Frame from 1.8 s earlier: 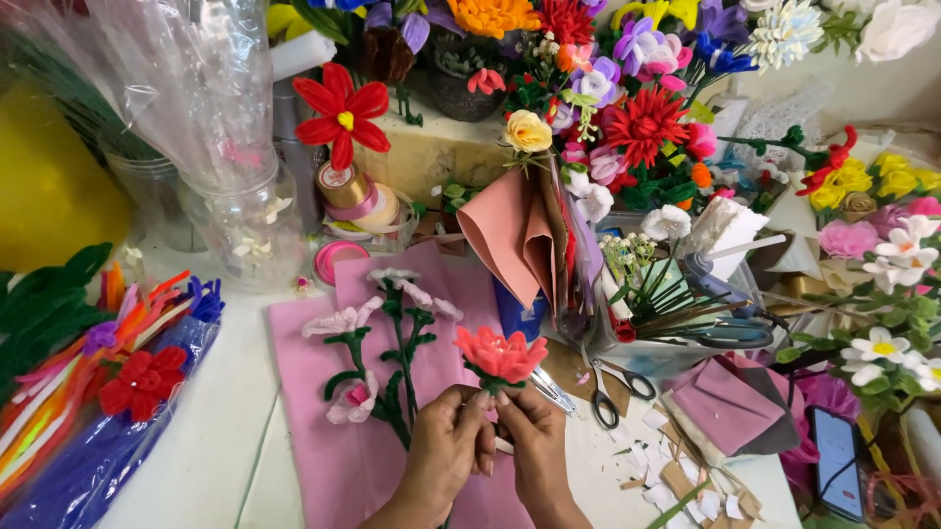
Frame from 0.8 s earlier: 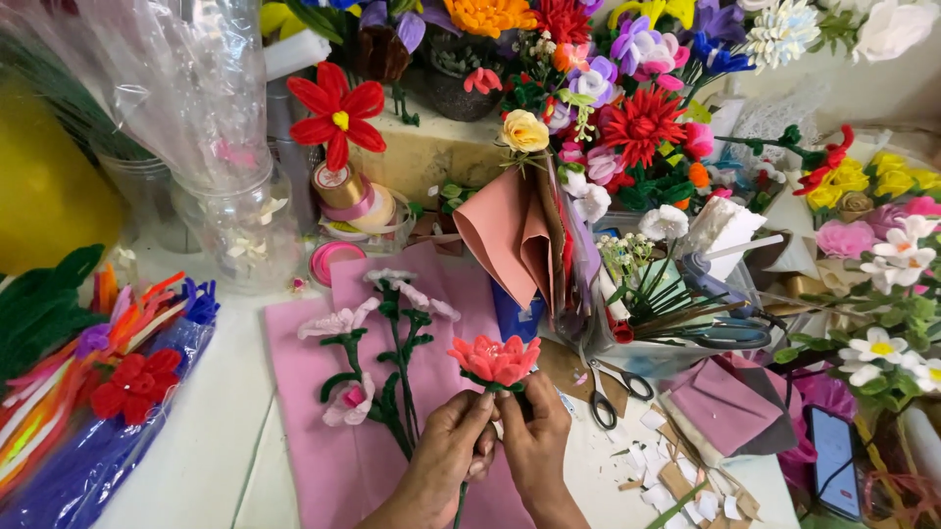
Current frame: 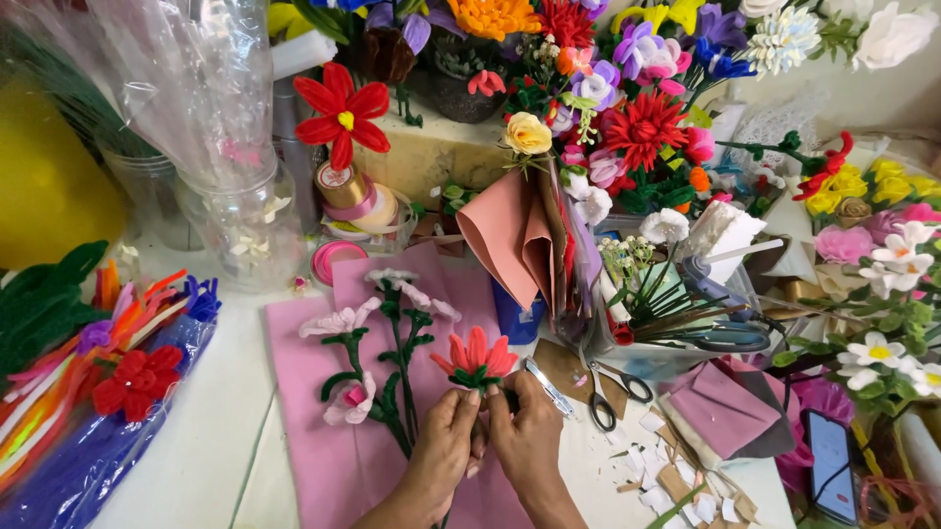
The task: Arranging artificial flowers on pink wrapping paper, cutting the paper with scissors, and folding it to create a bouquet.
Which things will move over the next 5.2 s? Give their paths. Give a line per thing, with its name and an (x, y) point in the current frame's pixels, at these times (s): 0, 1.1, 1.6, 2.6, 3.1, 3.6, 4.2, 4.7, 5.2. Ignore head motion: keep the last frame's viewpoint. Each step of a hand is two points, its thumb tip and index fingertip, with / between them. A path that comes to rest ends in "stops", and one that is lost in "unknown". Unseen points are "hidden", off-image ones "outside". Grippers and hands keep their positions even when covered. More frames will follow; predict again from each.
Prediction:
coral pipe-cleaner flower with green stem: (475, 373) (494, 370) (484, 366) (469, 366) (476, 361) (488, 368) (488, 361) (495, 348) (496, 350)
roll of green floral tape: hidden (488, 463) (487, 456) (491, 454) (494, 437) (487, 467) (499, 437) stops
left hand: (478, 391)/(487, 414) (479, 395)/(481, 399) (475, 394)/(475, 385) (466, 382)/(470, 381) (486, 415)/(493, 380) (481, 422)/(490, 385) (484, 411)/(494, 421) (486, 405)/(489, 420) (484, 390)/(483, 391)
right hand: (495, 388)/(504, 404) (490, 398)/(498, 411) (480, 390)/(479, 388) (477, 398)/(481, 410) (491, 388)/(495, 406) (479, 402)/(480, 417) (490, 389)/(481, 397) (487, 382)/(487, 402) (490, 385)/(491, 401)

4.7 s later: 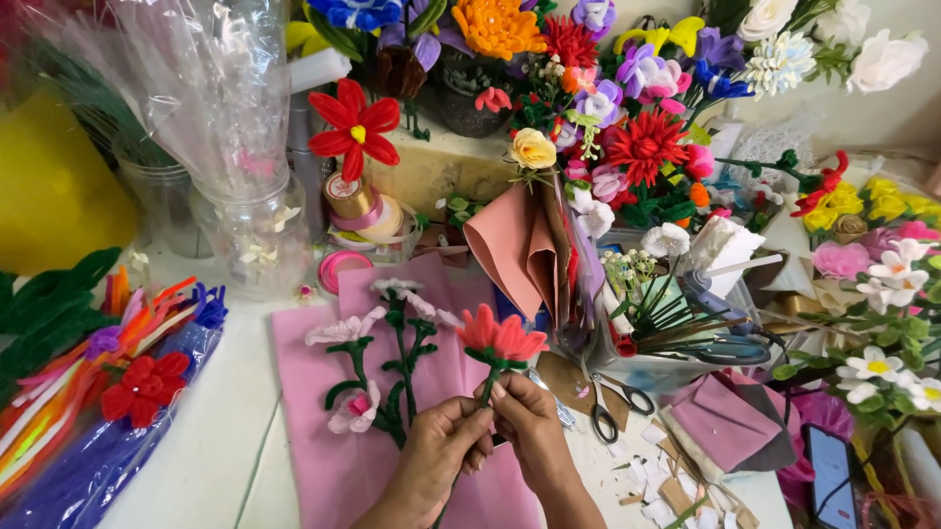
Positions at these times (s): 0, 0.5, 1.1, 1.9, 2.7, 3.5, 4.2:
coral pipe-cleaner flower with green stem: (498, 354) (500, 357) (462, 303) (464, 312) (456, 308) (454, 305) (441, 306)
roll of green floral tape: (498, 438) (500, 442) (482, 404) (472, 406) (478, 402) (484, 413) (484, 408)
left hand: (489, 411)/(492, 426) (488, 395)/(486, 397) (472, 323)/(491, 319) (457, 326)/(470, 334) (454, 329)/(472, 331) (464, 334)/(469, 327) (465, 333)/(468, 338)
right hand: (490, 387)/(490, 408) (494, 391)/(495, 407) (474, 345)/(477, 352) (460, 352)/(473, 370) (460, 352)/(455, 355) (463, 351)/(466, 367) (464, 351)/(467, 368)

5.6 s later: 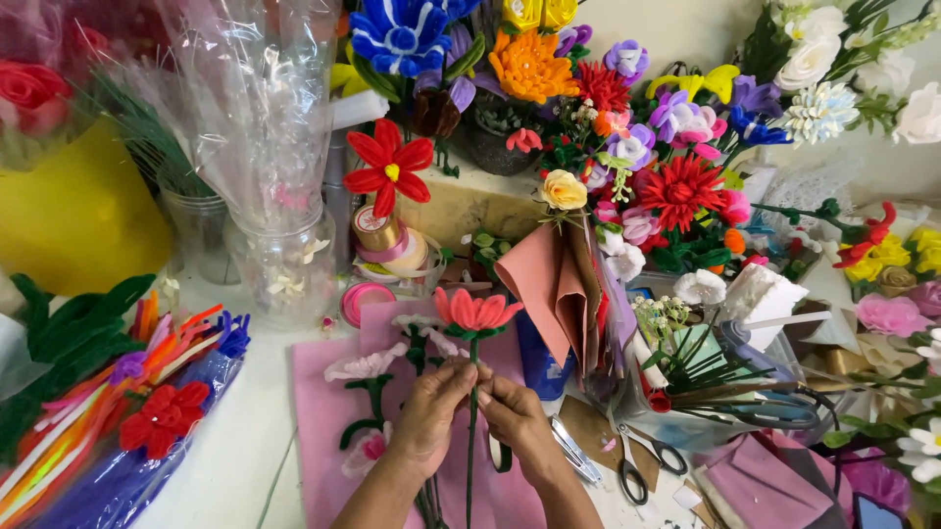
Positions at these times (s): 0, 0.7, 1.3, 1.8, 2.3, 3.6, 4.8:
coral pipe-cleaner flower with green stem: (475, 328) (477, 332) (455, 330) (444, 329) (465, 321) (463, 312) (461, 313)
left hand: (477, 369)/(490, 374) (479, 372)/(496, 376) (479, 369)/(489, 371) (480, 372)/(476, 359) (475, 371)/(478, 355) (480, 372)/(470, 339) (471, 370)/(475, 337)

